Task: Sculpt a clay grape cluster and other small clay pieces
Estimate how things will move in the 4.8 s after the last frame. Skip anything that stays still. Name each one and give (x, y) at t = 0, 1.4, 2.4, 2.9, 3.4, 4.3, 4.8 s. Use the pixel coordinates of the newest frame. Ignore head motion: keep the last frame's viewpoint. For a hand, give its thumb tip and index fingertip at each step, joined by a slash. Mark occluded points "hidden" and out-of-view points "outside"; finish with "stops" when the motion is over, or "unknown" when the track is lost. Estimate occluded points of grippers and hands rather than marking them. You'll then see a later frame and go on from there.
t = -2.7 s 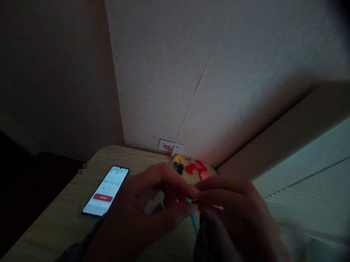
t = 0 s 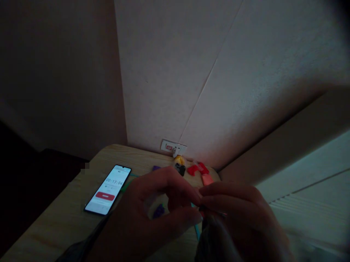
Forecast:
left hand: (199, 211)/(192, 212) (210, 206)/(194, 213) (208, 205)/(191, 213) (219, 209)/(193, 213) (211, 205)/(193, 213) (215, 209)/(196, 214) (213, 210)/(194, 211)
right hand: (203, 211)/(200, 208) (199, 215)/(195, 205) (198, 215)/(193, 207) (199, 213)/(195, 203) (196, 214)/(193, 204) (200, 215)/(194, 205) (199, 215)/(197, 204)

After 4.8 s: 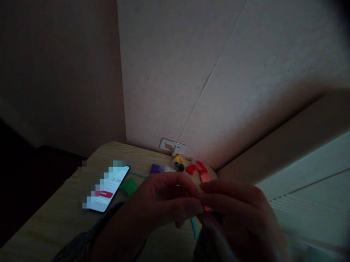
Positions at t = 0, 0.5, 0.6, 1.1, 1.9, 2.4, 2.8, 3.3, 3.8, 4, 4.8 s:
small brown clay stem: hidden hidden hidden hidden hidden hidden (206, 211) (207, 212) (226, 226) (234, 232) outside
left hand: (214, 208)/(194, 210) (211, 206)/(197, 215) (213, 207)/(198, 213) (207, 206)/(199, 213) (210, 211)/(198, 211) (208, 210)/(201, 214) (209, 207)/(198, 215) (213, 205)/(196, 218) (213, 210)/(196, 220) (215, 208)/(198, 218) (157, 216)/(158, 205)
right hand: (199, 213)/(197, 203) (197, 210)/(193, 203) (196, 212)/(192, 203) (197, 212)/(191, 205) (203, 212)/(199, 204) (198, 213)/(194, 203) (209, 217)/(200, 204) (216, 213)/(207, 208) (217, 214)/(210, 209) (212, 215)/(208, 210) (283, 247)/(285, 261)

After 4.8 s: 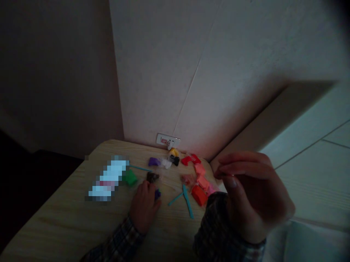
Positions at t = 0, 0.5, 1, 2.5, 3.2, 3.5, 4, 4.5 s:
purple clay grape cluster with green leaves: (157, 194) (178, 151) (187, 151) (191, 155) (192, 156) (193, 157) stops
small brown clay stem: (220, 177) (217, 159) (209, 151) (203, 152) stops
left hand: (156, 198)/(156, 190) (178, 154)/(178, 145) (188, 156)/(189, 145) (187, 158)/(193, 149) (184, 158)/(193, 150) (184, 160)/(195, 151) (179, 161)/(193, 150) (180, 160)/(192, 150)
right hand: (225, 170)/(222, 173) (219, 161)/(219, 161) (213, 152)/(213, 151) (205, 153)/(205, 151) (203, 153)/(206, 153) (205, 153)/(205, 153) (203, 156)/(204, 154) (207, 157)/(207, 152)

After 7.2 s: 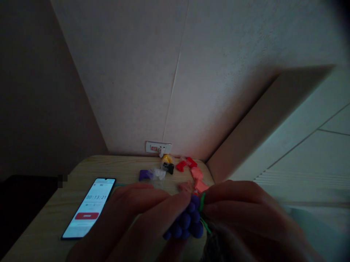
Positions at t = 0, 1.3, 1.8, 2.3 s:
purple clay grape cluster with green leaves: hidden (143, 199) (125, 196) (118, 192)
small brown clay stem: hidden (166, 190) (147, 187) (141, 183)
short teal sculpting tool: hidden (168, 229) (164, 200) (161, 177)
right hand: (206, 222)/(197, 217) (191, 204)/(185, 203) (161, 213)/(160, 213) (174, 177)/(171, 178)

